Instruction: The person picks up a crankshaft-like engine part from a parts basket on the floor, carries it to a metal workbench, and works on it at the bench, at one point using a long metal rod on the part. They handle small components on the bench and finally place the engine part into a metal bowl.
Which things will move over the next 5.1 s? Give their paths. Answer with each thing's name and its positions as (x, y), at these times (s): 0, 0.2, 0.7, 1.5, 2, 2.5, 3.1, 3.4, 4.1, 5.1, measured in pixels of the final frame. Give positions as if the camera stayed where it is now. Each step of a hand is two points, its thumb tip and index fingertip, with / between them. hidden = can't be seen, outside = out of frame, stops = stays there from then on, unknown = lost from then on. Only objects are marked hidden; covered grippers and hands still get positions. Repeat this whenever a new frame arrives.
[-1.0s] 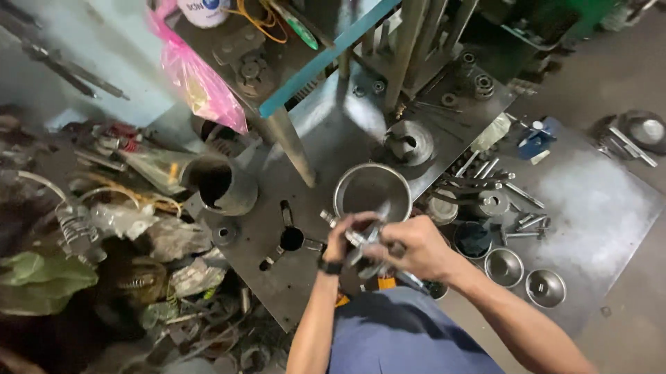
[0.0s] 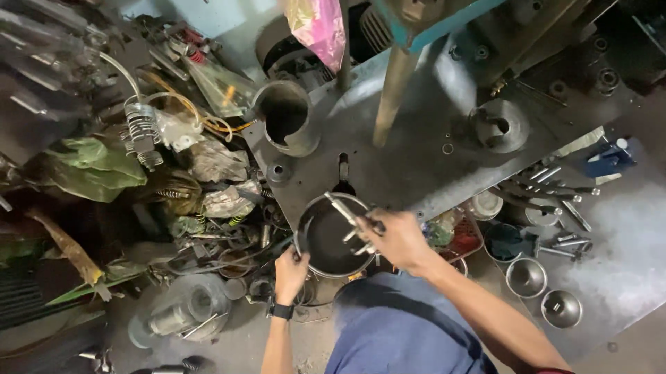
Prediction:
steel crankshaft assembly: (364, 231) (337, 231) (339, 229) (340, 224) (345, 229) (393, 288) (425, 324) (373, 258) (335, 229) (334, 225)
left hand: (305, 252)/(301, 252) (306, 254)/(304, 254) (284, 242)/(295, 243) (300, 242)/(309, 243) (291, 255)/(281, 241) (386, 337)/(348, 260) (409, 367)/(383, 306) (363, 297)/(354, 243) (310, 255)/(306, 244) (306, 248)/(292, 231)
right hand: (360, 223)/(368, 223) (332, 223)/(345, 224) (315, 260)/(313, 252) (335, 238)/(359, 203) (352, 230)/(356, 219) (406, 322)/(396, 229) (440, 361)/(433, 255) (407, 266)/(403, 230) (342, 227)/(348, 220) (324, 244)/(364, 212)

